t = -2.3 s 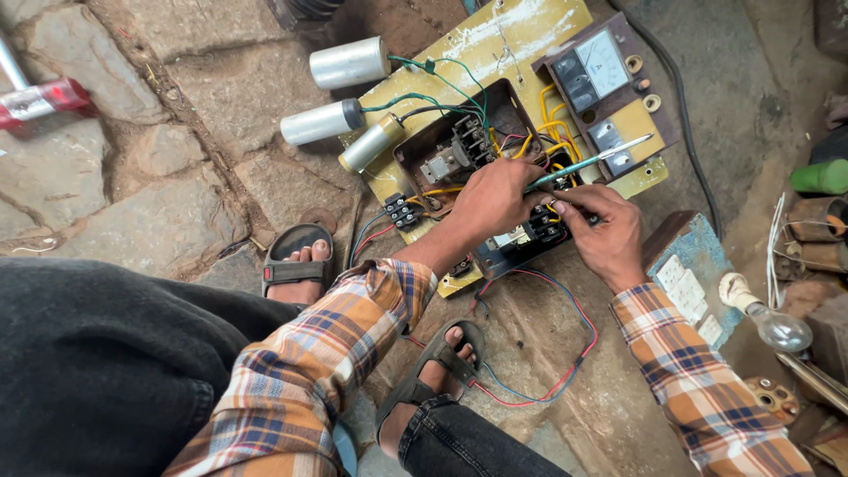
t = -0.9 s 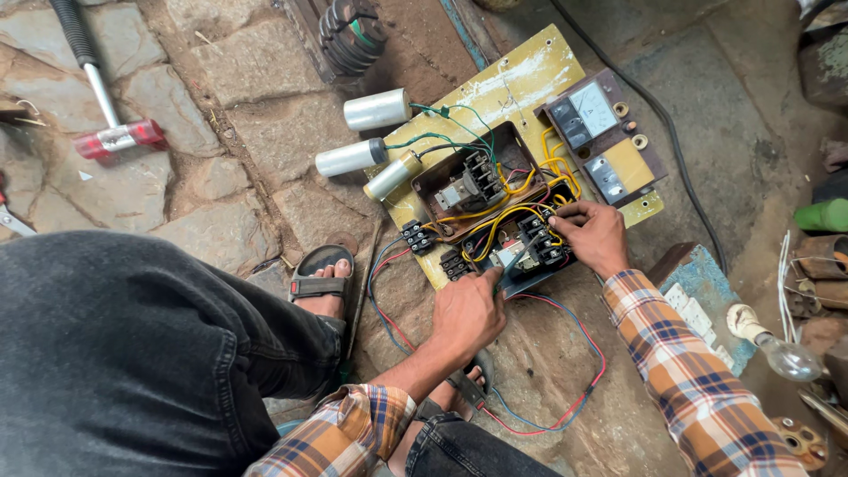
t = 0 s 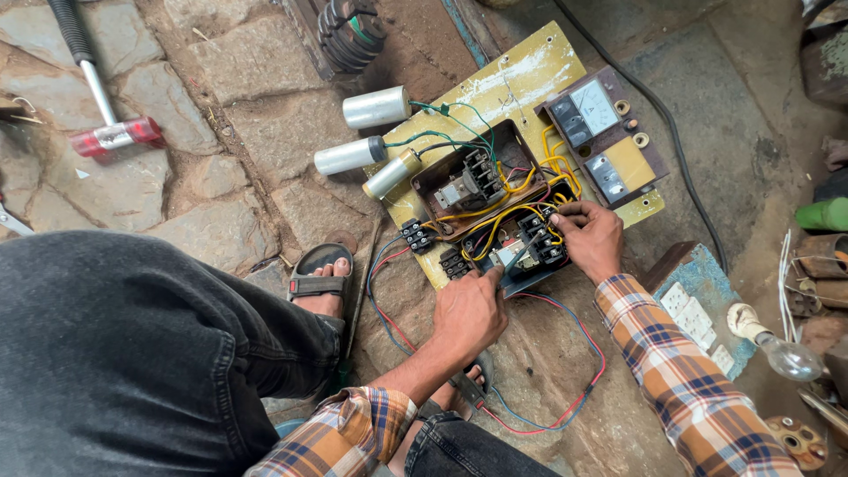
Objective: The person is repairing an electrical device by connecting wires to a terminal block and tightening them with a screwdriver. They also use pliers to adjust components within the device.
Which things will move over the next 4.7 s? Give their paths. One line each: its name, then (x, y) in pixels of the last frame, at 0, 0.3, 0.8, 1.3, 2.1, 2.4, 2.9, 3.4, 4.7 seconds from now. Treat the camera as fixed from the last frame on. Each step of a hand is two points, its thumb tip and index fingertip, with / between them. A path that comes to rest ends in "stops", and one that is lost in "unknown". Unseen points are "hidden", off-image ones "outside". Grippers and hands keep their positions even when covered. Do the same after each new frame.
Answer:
yellow wire: (517, 207) (516, 208) (516, 212) (515, 208) (516, 208) (515, 207) (517, 210) (513, 222) (512, 226)
left hand: (502, 294)/(500, 270) (492, 299)/(496, 275) (505, 292)/(482, 302) (495, 287)/(480, 288) (494, 280)/(479, 296) (495, 279)/(481, 293) (497, 284)/(483, 296) (499, 282)/(497, 305) (493, 279)/(481, 299)
right hand: (555, 218)/(563, 213) (555, 218)/(563, 212) (554, 223)/(562, 217) (556, 220)/(564, 216) (554, 226)/(559, 224) (555, 228)/(560, 226) (559, 228)/(565, 223) (556, 230)/(561, 222) (551, 240)/(556, 233)

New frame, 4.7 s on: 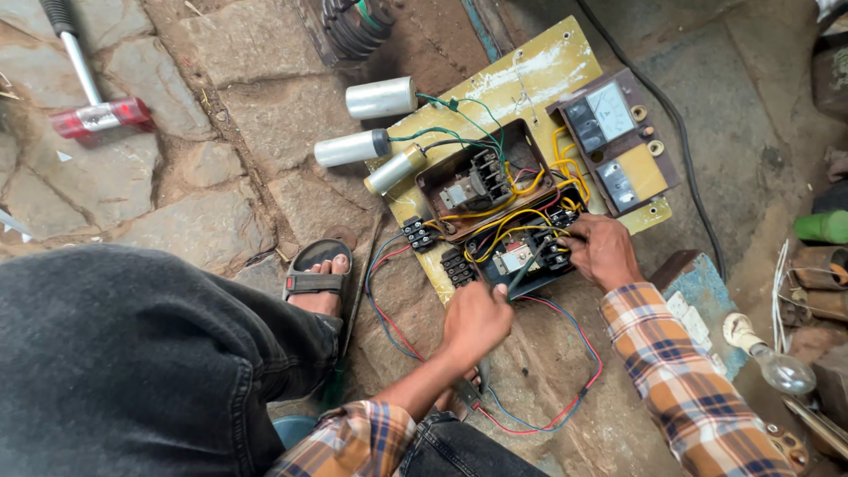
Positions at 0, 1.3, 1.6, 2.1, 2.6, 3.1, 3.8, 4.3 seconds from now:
green-handled screwdriver: (518, 278) (519, 279) (519, 272) (519, 248) (526, 262) (517, 266) (521, 262) (516, 271)
yellow wire: (525, 228) (530, 229) (529, 224) (512, 209) (525, 224) (530, 231) (527, 227) (532, 236)
left hand: (505, 284)/(492, 303) (523, 297)/(511, 281) (515, 278)/(500, 294) (512, 281)/(506, 287) (516, 291)/(510, 287) (513, 291)/(509, 289) (506, 290)/(500, 284) (508, 294)/(516, 277)
right hand: (565, 243)/(570, 237) (564, 239)/(569, 231) (569, 235)/(576, 226) (551, 214)/(558, 204) (564, 235)/(567, 226) (571, 242)/(573, 231) stops

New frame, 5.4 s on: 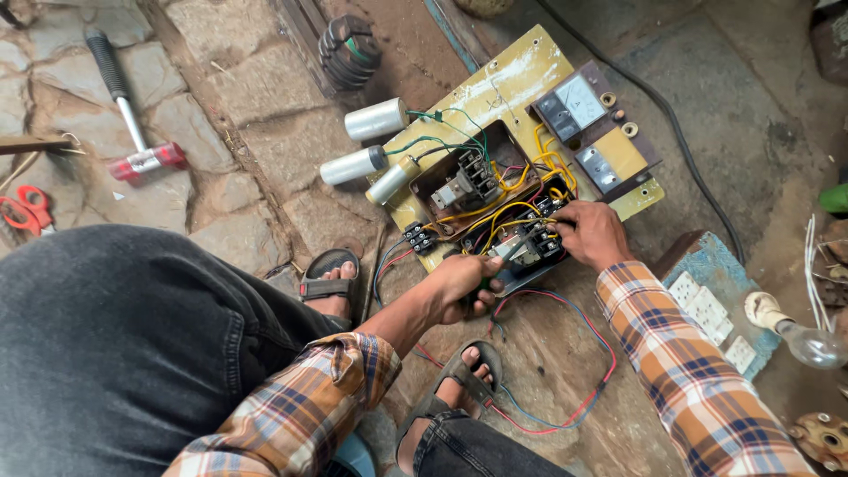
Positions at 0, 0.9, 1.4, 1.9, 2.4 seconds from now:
left hand: (498, 259)/(500, 269) (493, 264)/(505, 275) (490, 270)/(483, 271) (493, 266)/(495, 269) (499, 269)/(500, 275)

